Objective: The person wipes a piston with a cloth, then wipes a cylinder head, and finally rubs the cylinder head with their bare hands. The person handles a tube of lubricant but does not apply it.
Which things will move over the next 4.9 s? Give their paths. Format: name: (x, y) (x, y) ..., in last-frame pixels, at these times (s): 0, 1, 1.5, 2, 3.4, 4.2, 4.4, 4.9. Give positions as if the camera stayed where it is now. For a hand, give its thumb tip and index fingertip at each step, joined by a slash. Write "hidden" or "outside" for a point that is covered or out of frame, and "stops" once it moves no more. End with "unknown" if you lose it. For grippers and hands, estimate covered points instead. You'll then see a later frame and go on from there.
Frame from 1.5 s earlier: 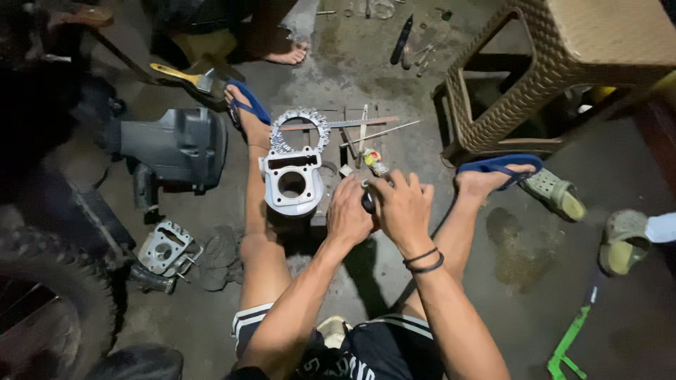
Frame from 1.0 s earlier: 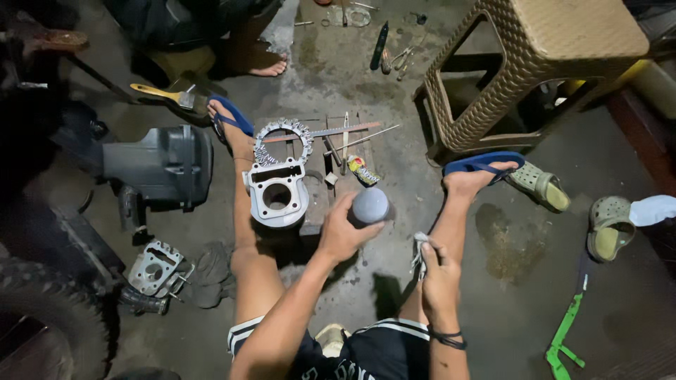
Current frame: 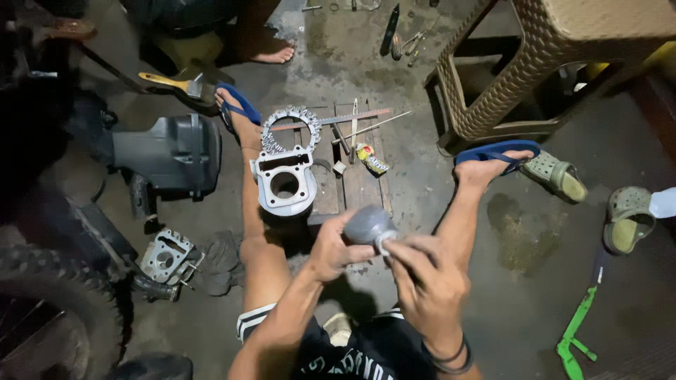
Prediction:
gray metal piston: (368, 227) (357, 236) (349, 240) (344, 243) (345, 253) (348, 272) (355, 278) (354, 276)
small stained white cloth: (386, 243) (374, 252) (367, 252) (358, 244) (376, 256) (379, 290) (400, 272) (398, 271)
left hand: (375, 253)/(381, 212) (365, 260)/(369, 230) (360, 265)/(362, 229) (352, 266)/(359, 237) (354, 283)/(361, 229) (345, 287)/(336, 259) (337, 281)/(346, 263) (339, 284)/(347, 256)
right hand: (391, 253)/(385, 243) (381, 264)/(376, 252) (376, 261)/(372, 251) (369, 253)/(364, 243) (379, 249)/(373, 242) (378, 296)/(377, 285) (389, 259)/(387, 255) (382, 263)/(379, 257)

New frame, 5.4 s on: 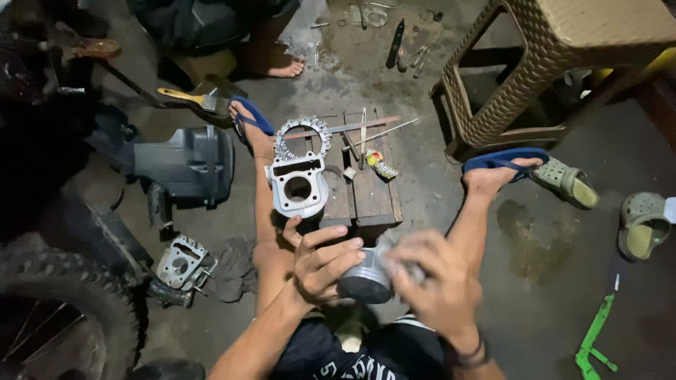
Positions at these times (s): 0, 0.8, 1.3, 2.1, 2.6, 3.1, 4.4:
gray metal piston: (367, 274) (367, 278) (365, 278) (366, 275) (369, 277) (363, 269) (337, 257)
small stained white cloth: (407, 268) (402, 274) (393, 247) (389, 249) (394, 247) (392, 244) (371, 263)
left hand: (358, 291)/(362, 256) (364, 275)/(365, 258) (363, 279)/(362, 253) (367, 273)/(364, 250) (375, 275)/(370, 250) (371, 272)/(362, 246) (335, 282)/(353, 224)
right hand: (390, 262)/(388, 257) (391, 273)/(383, 265) (389, 253)/(383, 248) (384, 251)/(379, 252) (393, 253)/(387, 255) (396, 246)/(390, 243) (376, 271)/(367, 270)

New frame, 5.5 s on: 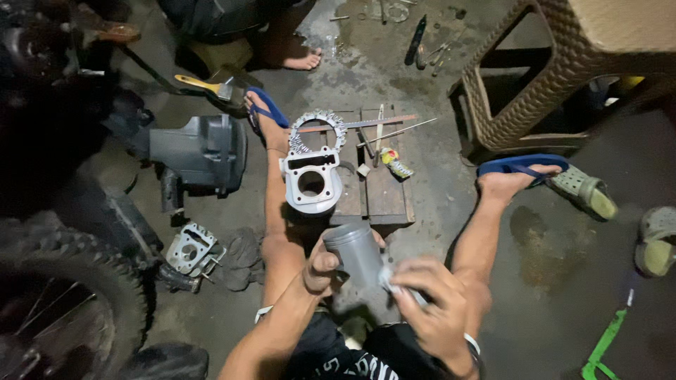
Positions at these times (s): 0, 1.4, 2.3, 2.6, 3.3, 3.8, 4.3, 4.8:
gray metal piston: (355, 253) (368, 256) (382, 233) (397, 217) (383, 207) (384, 206) (374, 203) (363, 201)
small stained white cloth: (396, 283) (421, 285) (425, 281) (428, 234) hidden hidden hidden (362, 183)
left hand: (338, 262)/(378, 242) (348, 263)/(369, 231) (385, 250)/(371, 216) (398, 234)/(385, 205) (381, 214)/(379, 193) (371, 216)/(379, 196) (370, 222)/(378, 202) (381, 219)/(364, 198)
right hand: (398, 286)/(391, 280) (431, 289)/(427, 283) (437, 273)/(433, 268) (424, 228)/(426, 222) (389, 188)/(389, 185) (386, 187)/(391, 186) (382, 188)/(384, 186) (365, 188)/(371, 192)

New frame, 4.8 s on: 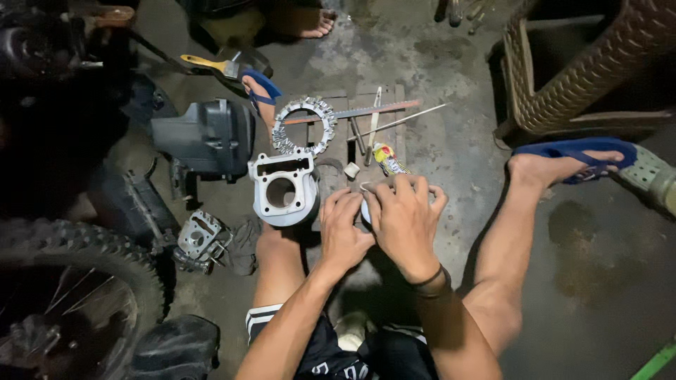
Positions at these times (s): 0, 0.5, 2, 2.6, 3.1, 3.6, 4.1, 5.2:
gray metal piston: (367, 211) (410, 206) stops
small stained white cloth: (367, 189) (381, 253) hidden (351, 203) (351, 193) (351, 184) (351, 174) hidden
left hand: (382, 225)/(367, 201) (372, 232)/(336, 189) (350, 142)/(332, 144) (350, 140)/(331, 146) (353, 143)/(334, 138) (357, 145)/(340, 135) (354, 144)/(338, 141) (355, 144)/(341, 145)
right hand: (370, 195)/(375, 199) (390, 238)/(388, 233) (357, 191)/(351, 187) (355, 212)/(348, 206) (355, 199)/(350, 196) (357, 182)/(355, 178) (355, 179)/(352, 175) (357, 208)/(353, 201)

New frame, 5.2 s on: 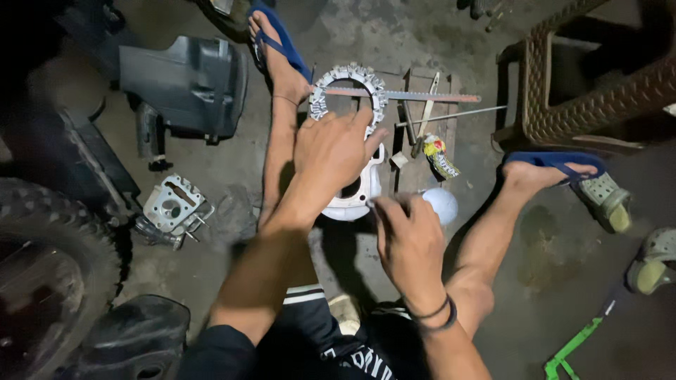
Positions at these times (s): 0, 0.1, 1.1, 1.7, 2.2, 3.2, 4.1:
small stained white cloth: hidden hidden (411, 270) (406, 270) (400, 274) (411, 284) (432, 295)
left hand: (383, 130)/(363, 128) (386, 131)/(365, 128) (411, 239)/(406, 227) (391, 257)/(380, 277) (348, 262)/(358, 243) (399, 297)/(397, 265) (397, 370)/(413, 367)
right hand: (379, 206)/(376, 200) (382, 175)/(378, 172) (428, 252)/(425, 248) (409, 281)/(420, 254) (432, 272)/(435, 258) (439, 274)/(442, 265) (472, 267)/(448, 247)

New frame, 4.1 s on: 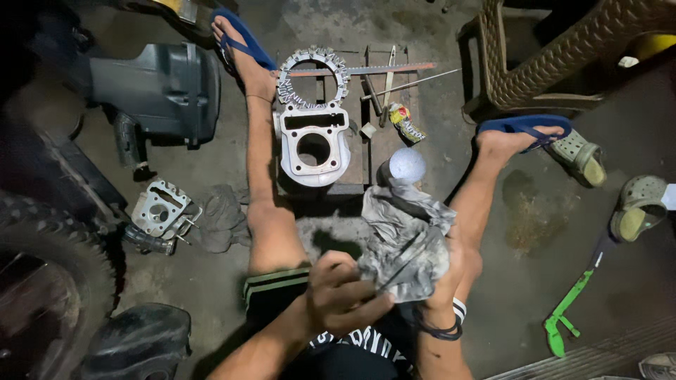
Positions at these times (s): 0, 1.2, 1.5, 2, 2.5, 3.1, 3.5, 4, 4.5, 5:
small stained white cloth: (408, 241) (393, 268) (401, 253) (375, 248) (383, 259) (382, 259) (389, 256) (392, 254) (387, 258) (381, 261)
finned silver engine cylinder block: (314, 146) (314, 146) (314, 146) (314, 146) (317, 141) (309, 169) (331, 212) (323, 239) (332, 235) (335, 239)
left hand: (376, 302)/(391, 298) (390, 274)/(384, 256) (385, 256)/(385, 254) (355, 229)/(349, 225) (353, 173)/(337, 148) (273, 176)/(260, 163) (281, 205)/(285, 189) (271, 238)/(278, 210) (285, 239)/(285, 207) (296, 244)/(299, 220)
right hand: (446, 218)/(422, 202) (383, 260)/(390, 259) (394, 259)/(400, 248) (390, 258)/(386, 253) (393, 257)/(393, 256) (393, 257)/(393, 258) (401, 256)/(400, 254) (399, 253)/(397, 246) (396, 256)/(395, 243) (385, 258)/(380, 248)

